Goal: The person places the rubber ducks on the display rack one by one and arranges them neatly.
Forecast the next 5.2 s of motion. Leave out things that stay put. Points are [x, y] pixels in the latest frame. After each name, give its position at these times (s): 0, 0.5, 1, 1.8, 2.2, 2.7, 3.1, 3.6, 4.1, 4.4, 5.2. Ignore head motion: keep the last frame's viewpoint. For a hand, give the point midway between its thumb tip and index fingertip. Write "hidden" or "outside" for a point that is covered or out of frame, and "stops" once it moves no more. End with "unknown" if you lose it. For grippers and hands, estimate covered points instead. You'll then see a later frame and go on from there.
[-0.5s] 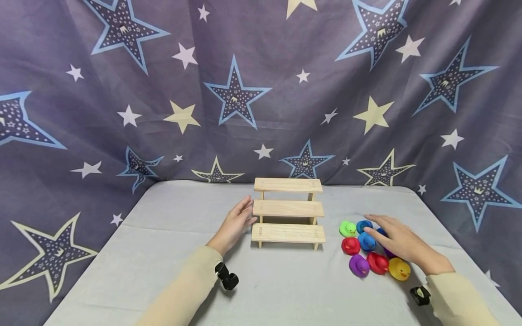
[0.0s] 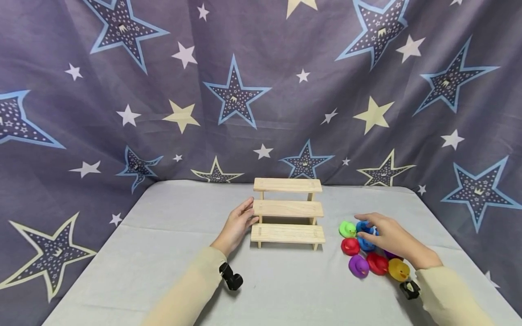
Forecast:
green rubber duck: [347, 229] [347, 229] [348, 229] [349, 228] [350, 223] [349, 210] [338, 201] [309, 190] [281, 183] [273, 178] [267, 180]
right hand: [350, 225] [341, 225] [338, 228] [339, 230] [339, 225] [339, 211] [327, 201] [299, 191] [272, 183] [265, 178] [259, 179]

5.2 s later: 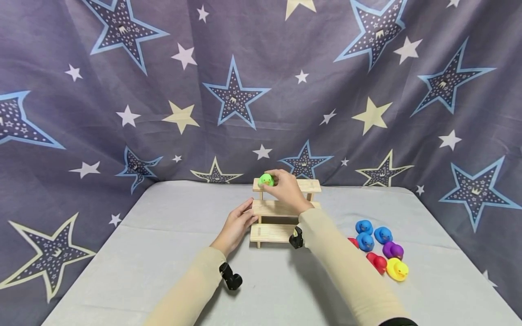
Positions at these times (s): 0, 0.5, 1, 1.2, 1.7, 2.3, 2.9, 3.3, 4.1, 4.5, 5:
right hand: [259, 179] [258, 179] [260, 179] [265, 180] [276, 182] [296, 185] [325, 194] [343, 207] [351, 224] stops

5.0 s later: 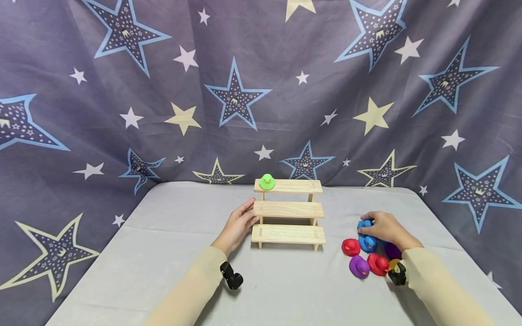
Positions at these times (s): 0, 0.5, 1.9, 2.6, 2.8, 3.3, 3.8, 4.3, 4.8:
blue rubber duck: [365, 225] [367, 220] [347, 201] [310, 187] [301, 183] [290, 180] stops
right hand: [354, 224] [355, 219] [334, 201] [299, 188] [292, 184] [281, 179] stops

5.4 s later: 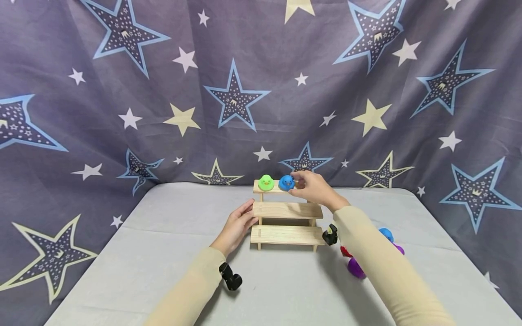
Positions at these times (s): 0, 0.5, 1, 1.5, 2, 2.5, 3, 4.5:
blue rubber duck: [386, 235] [386, 235] [386, 235] [386, 235] [386, 235] [386, 235] [383, 234] [379, 217]
right hand: [285, 183] [300, 188] [317, 193] [337, 202] [358, 217] [368, 228] [371, 234] [365, 217]

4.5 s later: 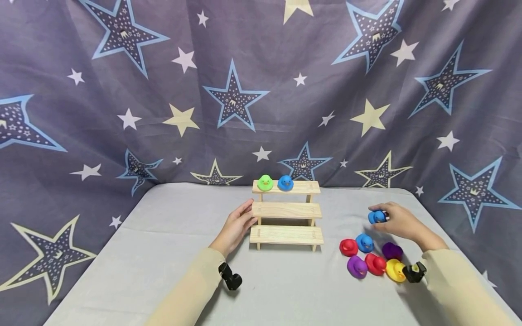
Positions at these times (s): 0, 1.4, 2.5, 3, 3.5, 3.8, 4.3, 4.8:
blue rubber duck: [378, 216] [319, 186] [308, 184] stops
right hand: [364, 217] [308, 187] [299, 184] [299, 183] [302, 183] [309, 185] [323, 194] [337, 207]

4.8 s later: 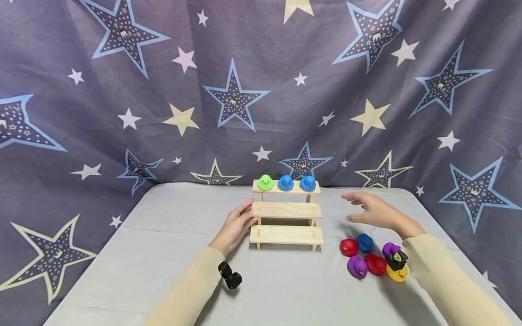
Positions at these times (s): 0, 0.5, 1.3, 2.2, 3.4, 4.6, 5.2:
blue rubber duck: [365, 243] [365, 243] [365, 242] [365, 240] [351, 224] [292, 211] [269, 207]
right hand: [337, 207] [347, 223] [352, 241] [353, 240] [340, 222] [281, 210] [260, 205]

